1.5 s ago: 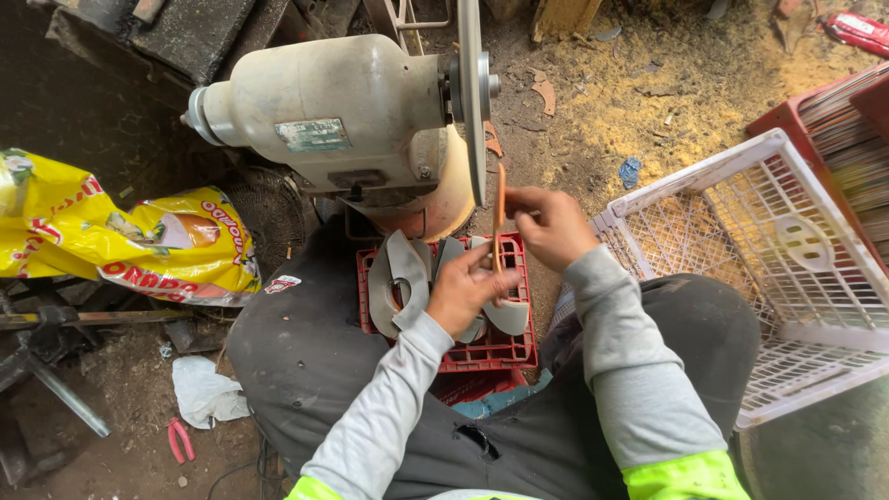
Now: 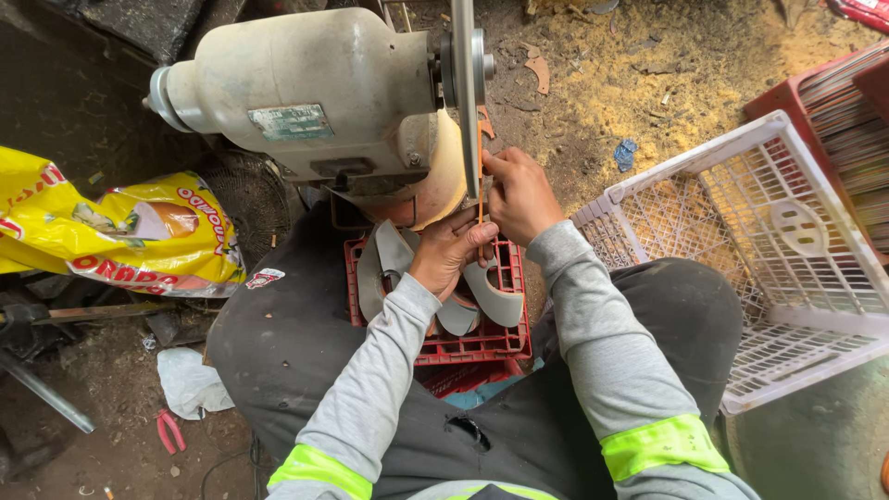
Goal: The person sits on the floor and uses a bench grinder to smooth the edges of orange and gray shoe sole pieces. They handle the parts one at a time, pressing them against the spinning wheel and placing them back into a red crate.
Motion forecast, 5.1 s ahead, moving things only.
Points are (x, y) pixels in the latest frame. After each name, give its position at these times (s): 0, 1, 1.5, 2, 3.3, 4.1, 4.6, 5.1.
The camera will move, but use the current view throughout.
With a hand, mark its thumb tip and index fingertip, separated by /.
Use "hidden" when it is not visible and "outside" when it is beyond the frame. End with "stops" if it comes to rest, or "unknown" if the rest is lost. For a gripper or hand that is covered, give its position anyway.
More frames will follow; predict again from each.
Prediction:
orange curved flat piece: (481, 187) (481, 193) (498, 278) (501, 232) (507, 218) (492, 247) (484, 174) (494, 249)
left hand: (494, 230)/(498, 222) (495, 235)/(498, 223) (518, 346)/(473, 285) (512, 295)/(512, 262) (513, 280)/(507, 246) (503, 304)/(488, 270) (499, 228)/(504, 213) (510, 304)/(496, 271)
right hand: (501, 186)/(483, 154) (502, 187)/(483, 156) (527, 264)/(509, 242) (514, 214)/(506, 203) (525, 195)/(514, 189) (530, 235)/(502, 216) (505, 182)/(488, 148) (519, 247)/(498, 223)

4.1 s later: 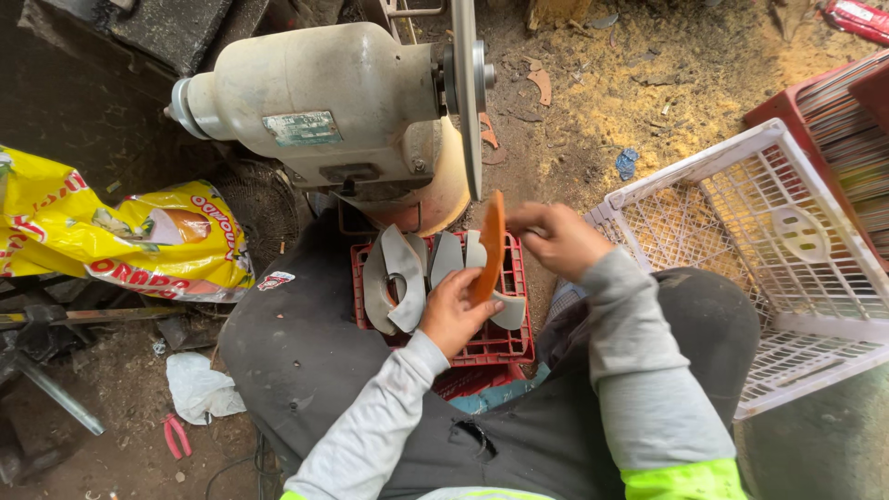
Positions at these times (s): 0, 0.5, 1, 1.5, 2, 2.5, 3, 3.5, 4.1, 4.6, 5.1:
orange curved flat piece: (492, 246) (483, 175) (494, 247) (487, 180) (484, 193) (498, 205) (485, 182) (511, 290) (510, 245) (485, 186) (487, 236)
left hand: (503, 301)/(488, 269) (497, 226)/(503, 213) (510, 301)/(496, 269) (500, 234)/(504, 221) (497, 251)/(504, 239) (509, 272)/(508, 248) (493, 230)/(500, 224) (556, 348)/(528, 329) (502, 304)/(479, 249) (501, 229)/(503, 222) (509, 281)/(505, 268)
right hand: (528, 233)/(500, 215) (503, 182)/(486, 150) (518, 244)/(497, 222) (506, 183)/(491, 153) (509, 212)/(487, 170) (522, 212)/(500, 185) (507, 191)/(490, 151) (525, 304)/(509, 265) (550, 196)/(530, 200) (513, 182)/(485, 153) (525, 221)/(491, 209)

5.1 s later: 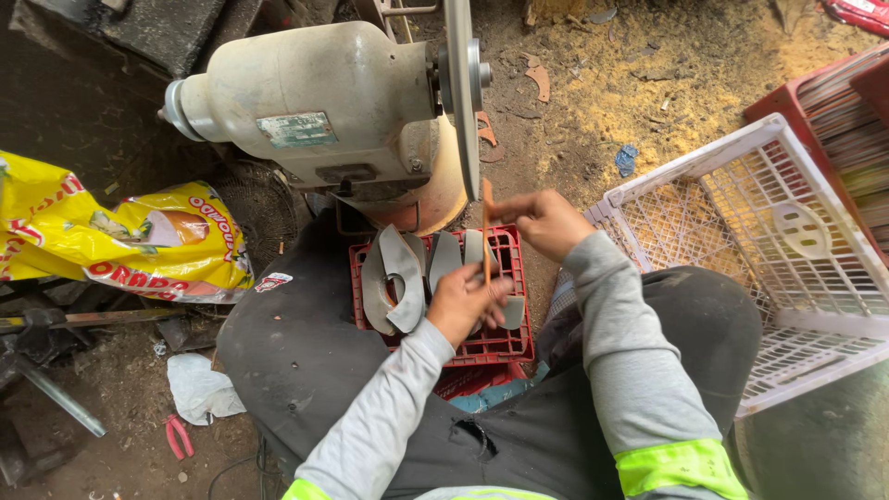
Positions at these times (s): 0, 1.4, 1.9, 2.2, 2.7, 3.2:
orange curved flat piece: (486, 236) (485, 203) (487, 250) (491, 217) (482, 209) (520, 265)
left hand: (508, 282)/(504, 267) (502, 241)/(506, 232) (506, 303)/(493, 275) (510, 275)/(500, 252) (501, 258)/(499, 246) (476, 300)/(445, 245)
right hand: (524, 220)/(490, 208) (511, 186)/(486, 163) (526, 232)/(495, 215) (520, 207)/(498, 190) (515, 199)/(484, 183) (529, 261)/(527, 254)

